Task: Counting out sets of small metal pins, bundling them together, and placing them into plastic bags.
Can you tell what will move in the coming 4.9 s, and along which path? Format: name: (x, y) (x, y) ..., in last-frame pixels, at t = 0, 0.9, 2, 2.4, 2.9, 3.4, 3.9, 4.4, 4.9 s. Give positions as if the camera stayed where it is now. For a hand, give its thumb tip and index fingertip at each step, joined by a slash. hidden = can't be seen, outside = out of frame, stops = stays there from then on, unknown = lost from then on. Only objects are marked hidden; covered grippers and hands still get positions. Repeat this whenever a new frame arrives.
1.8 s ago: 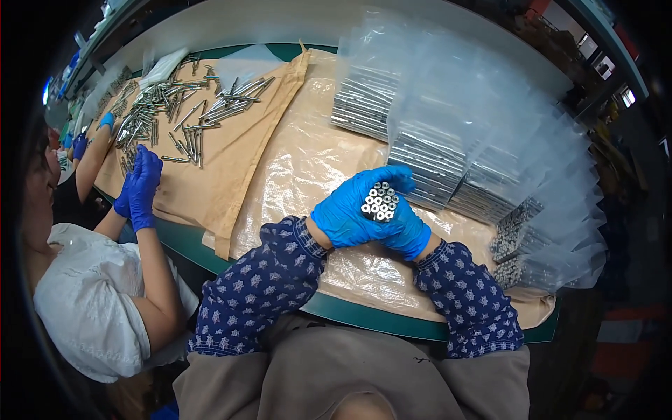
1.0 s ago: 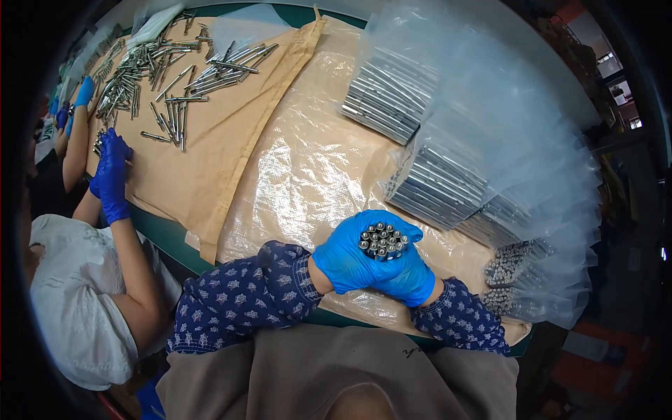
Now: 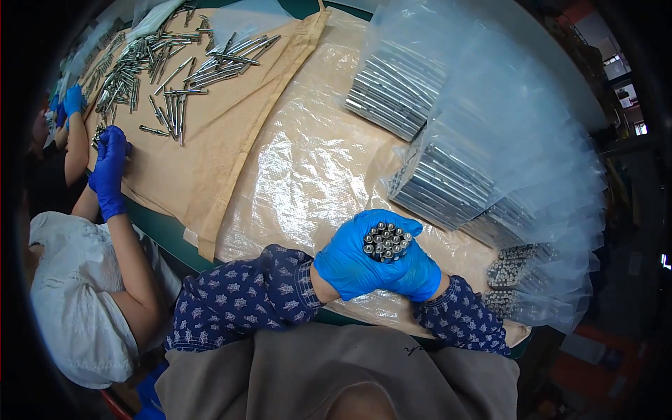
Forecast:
bundle of metal pins: (386, 243) (389, 238) (394, 255) (390, 312) (408, 262) (421, 267) (424, 262) (424, 267) (414, 274)
left hand: (410, 259)/(412, 225) (413, 255)/(417, 227) (391, 247)/(423, 209) (383, 273)/(401, 267) (394, 275)/(419, 253) (412, 270)/(433, 252) (422, 271)/(440, 259) (423, 277)/(440, 266) (415, 278)/(436, 267)

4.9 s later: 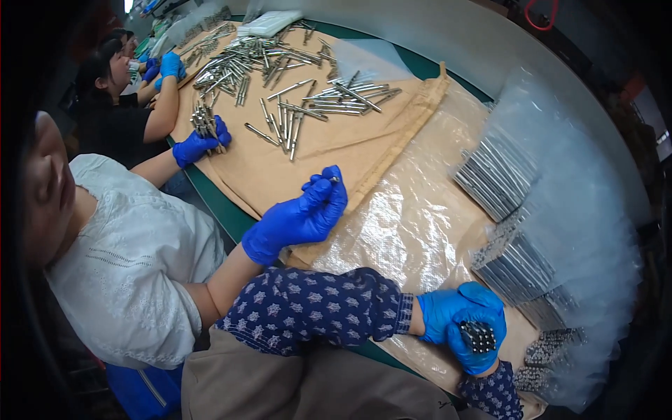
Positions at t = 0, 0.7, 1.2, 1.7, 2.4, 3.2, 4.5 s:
bundle of metal pins: (477, 336) (469, 315) (468, 310) (450, 267) (443, 272) (445, 268) (449, 285)
bundle of metal pins: hidden hidden hidden (498, 311) (487, 325) stops
left hand: (474, 339)/(495, 333) (458, 325)/(482, 307) (457, 320)/(479, 309) (461, 286)/(468, 277) (459, 273)/(474, 255) (456, 258)/(472, 246) (432, 273)/(478, 267)
right hand: (449, 324)/(464, 310) (442, 328)/(461, 289) (452, 318)/(459, 287) (483, 299)/(487, 274) (494, 322)/(485, 286) (522, 321)/(480, 285) (525, 323)/(482, 289)

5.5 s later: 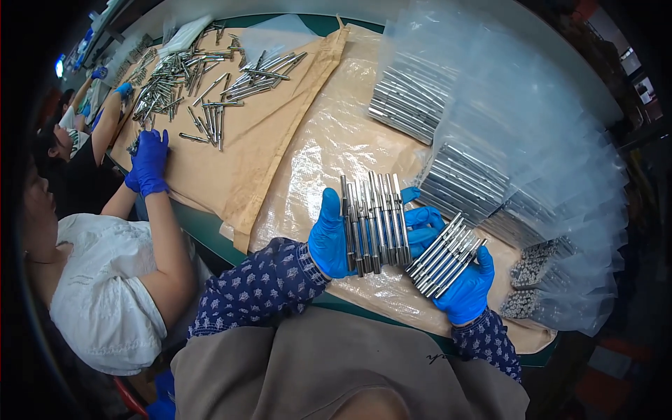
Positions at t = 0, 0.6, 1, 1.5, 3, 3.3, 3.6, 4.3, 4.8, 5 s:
bundle of metal pins: (374, 223) (372, 230) (368, 225) (354, 209) hidden hidden (350, 205) (352, 206) (366, 211) (354, 215)
bundle of metal pins: (445, 256) (449, 255) (447, 254) (450, 256) (453, 262) (445, 261) (432, 248) (451, 263) stops
left hand: (322, 181)/(414, 194) (308, 193)/(406, 207) (312, 182)/(411, 196) (296, 171)/(391, 175) unknown
right hand: (481, 243)/(434, 226) (484, 240)/(435, 218) (486, 239)/(440, 221) (500, 235)/(431, 209) (510, 243)/(434, 209) (500, 236)/(427, 211) (495, 238)/(430, 211) (506, 235)/(428, 208) (498, 238)/(431, 212) (497, 236)/(432, 212)

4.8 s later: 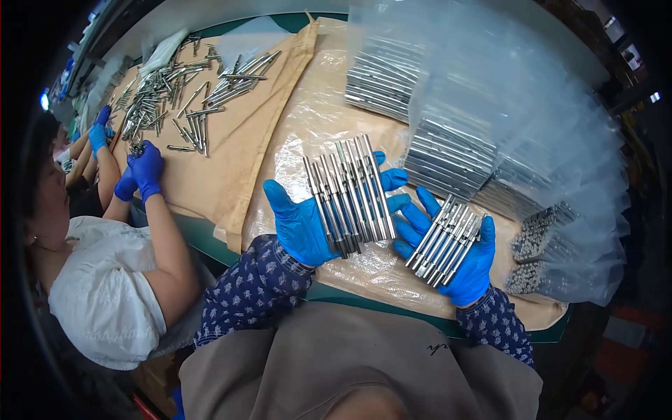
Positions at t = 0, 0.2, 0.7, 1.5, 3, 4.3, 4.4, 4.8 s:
bundle of metal pins: (349, 195) (337, 201) (351, 198) (358, 202) (349, 201) (350, 207) (350, 208) (357, 214)
bundle of metal pins: (444, 241) (445, 241) (445, 238) (450, 237) (449, 229) (478, 236) (469, 239) (400, 277)
left hand: (261, 177)/(374, 156) (280, 166)/(384, 158) (270, 172)/(380, 159) (275, 177)/(374, 171) (335, 235)/(375, 162) (360, 229)/(387, 168) (364, 228)/(391, 171) (353, 208)/(384, 191)
right hand: (492, 210)/(420, 191) (491, 208)/(421, 190) (490, 208)/(423, 189) (500, 211)/(433, 185) (514, 220)/(433, 182) (456, 235)/(448, 208) (449, 234)/(442, 214) (387, 239)/(371, 235)

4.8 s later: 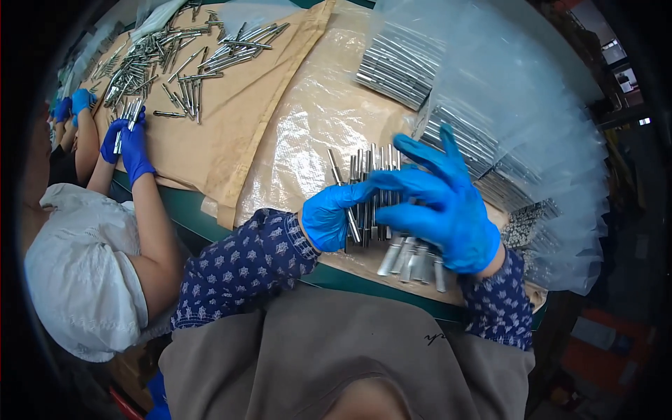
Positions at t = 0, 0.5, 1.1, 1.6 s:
bundle of metal pins: (365, 194) (349, 184) (358, 175) (403, 204)
left hand: (365, 186)/(391, 174) (358, 169)/(377, 151) (385, 186)/(390, 167) (398, 223)/(413, 185)
right hand: (401, 219)/(388, 214) (377, 212)/(345, 175) (395, 171)/(378, 141) (372, 223)/(369, 192)

